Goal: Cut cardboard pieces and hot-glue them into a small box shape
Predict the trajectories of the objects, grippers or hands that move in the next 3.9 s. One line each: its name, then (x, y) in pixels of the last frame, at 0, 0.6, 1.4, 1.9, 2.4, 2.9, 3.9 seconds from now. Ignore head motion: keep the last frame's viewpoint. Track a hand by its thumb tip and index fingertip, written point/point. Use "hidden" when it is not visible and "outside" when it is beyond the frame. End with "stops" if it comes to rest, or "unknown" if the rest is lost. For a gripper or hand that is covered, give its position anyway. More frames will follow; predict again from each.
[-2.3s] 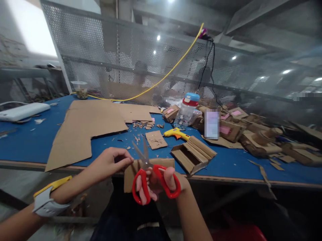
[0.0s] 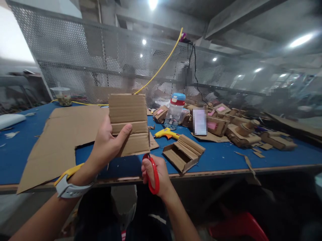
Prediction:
red-handled scissors: (151, 167) (154, 161) (152, 163) (150, 162) (152, 162) (149, 163) (150, 169)
creased rectangular cardboard piece: (129, 125) (127, 126) (129, 123) (129, 123) (130, 124) (129, 122) (128, 132)
left hand: (132, 123)/(124, 111) (131, 125)/(125, 116) (133, 122)/(123, 110) (133, 122)/(124, 111) (134, 121)/(126, 111) (133, 121)/(124, 111) (130, 128)/(123, 120)
right hand: (141, 158)/(144, 171) (151, 162)/(140, 164) (145, 162)/(141, 168) (143, 158)/(142, 168) (150, 163)/(141, 168) (137, 158)/(141, 169) (139, 168)/(137, 172)

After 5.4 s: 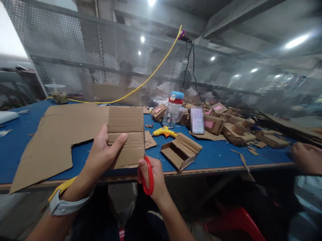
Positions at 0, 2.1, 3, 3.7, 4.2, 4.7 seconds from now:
red-handled scissors: (147, 170) (117, 145) stops
creased rectangular cardboard piece: (126, 137) (111, 145) (137, 160) (156, 156) (149, 156) (149, 163)
small open cardboard box: (181, 153) (181, 153) (181, 153) (184, 153) (178, 157) (172, 153)
left hand: (129, 132)/(123, 125) (93, 158)/(104, 142) (117, 165)/(132, 157) (160, 165)/(168, 157) (157, 162)/(166, 154) (158, 194)/(170, 176)
right hand: (138, 158)/(139, 175) (205, 128)/(201, 122) (197, 132)/(199, 131) (187, 141)/(184, 132) (182, 148)/(174, 143) (176, 146)/(175, 151)

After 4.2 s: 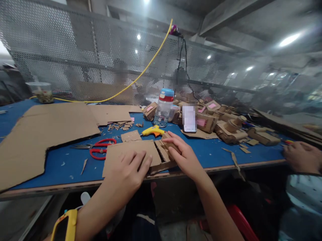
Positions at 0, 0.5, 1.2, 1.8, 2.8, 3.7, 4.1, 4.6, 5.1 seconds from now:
creased rectangular cardboard piece: (131, 158) (126, 167) (118, 140) (132, 129) (127, 121) (89, 121) (87, 122) (89, 123) (90, 123)
small open cardboard box: (166, 157) (159, 152) stops
thin cardboard sliver: hidden hidden hidden hidden (143, 120) (142, 119) (157, 114) (152, 119) (153, 120)
left hand: (139, 165)/(150, 156) (132, 202)/(150, 181) (100, 155)/(122, 144) (126, 130)/(136, 128) (118, 118)/(128, 117) (97, 108)/(100, 108) (96, 109)/(102, 107) (100, 111)/(105, 110) (99, 112)/(105, 110)
right hand: (169, 148)/(161, 143) (158, 147)/(157, 153) (141, 131)/(142, 137) (139, 122)/(142, 124) (144, 119)/(146, 120) (144, 110)/(145, 111) (159, 114)/(157, 112) (156, 117)/(154, 116) (154, 115)/(155, 117)

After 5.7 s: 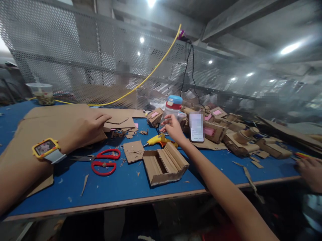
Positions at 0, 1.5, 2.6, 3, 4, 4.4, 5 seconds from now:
creased rectangular cardboard piece: (92, 132) (92, 132) (91, 132) (91, 132) (92, 134) (93, 133) (138, 182)
small open cardboard box: (165, 165) (165, 165) (165, 165) (165, 165) (165, 165) (165, 165) (173, 165)
left hand: (103, 122)/(109, 118) (102, 122)/(108, 119) (102, 123)/(109, 119) (102, 124)/(109, 119) (104, 121)/(111, 117) (108, 117)/(113, 113) (147, 163)/(153, 151)
right hand: (165, 127)/(163, 120) (163, 130)/(160, 129) (160, 126)/(159, 124) (159, 126)/(159, 127) unknown

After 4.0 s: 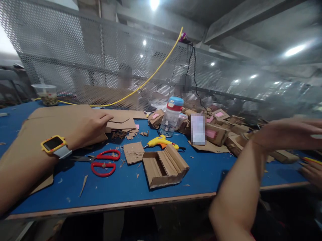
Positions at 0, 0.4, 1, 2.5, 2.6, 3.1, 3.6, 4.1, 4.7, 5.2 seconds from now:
creased rectangular cardboard piece: (93, 134) (94, 134) (137, 184) (132, 179) (132, 179) (132, 176) (133, 175) (133, 176) stops
small open cardboard box: (165, 167) (165, 167) (172, 168) (170, 172) (170, 172) (166, 171) stops
left hand: (105, 121)/(112, 118) (109, 117)/(114, 114) (146, 165)/(153, 153) (139, 158)/(147, 155) (139, 158)/(148, 155) (145, 160)/(151, 162) (148, 157)/(150, 161) (148, 157)/(149, 156) (133, 178)/(147, 164) (145, 174)/(156, 165)

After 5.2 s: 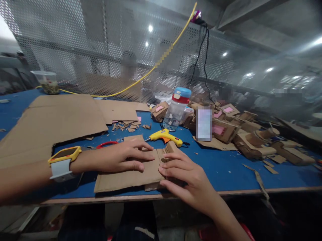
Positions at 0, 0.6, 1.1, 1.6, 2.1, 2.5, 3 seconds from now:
creased rectangular cardboard piece: (132, 171) (132, 172) (132, 173) (141, 167) (146, 164) (147, 163) (143, 158)
left hand: (145, 169)/(157, 160) (145, 174)/(155, 163) (146, 173)/(155, 162) (135, 195)/(155, 157) (143, 184)/(155, 151) (143, 178)/(159, 151) (136, 175)/(155, 148)
right hand: (161, 181)/(160, 177) (161, 181)/(159, 176) (161, 181)/(160, 177) (164, 179)/(160, 174) (166, 177)/(164, 172) (166, 175)/(164, 170) (163, 186)/(164, 162)

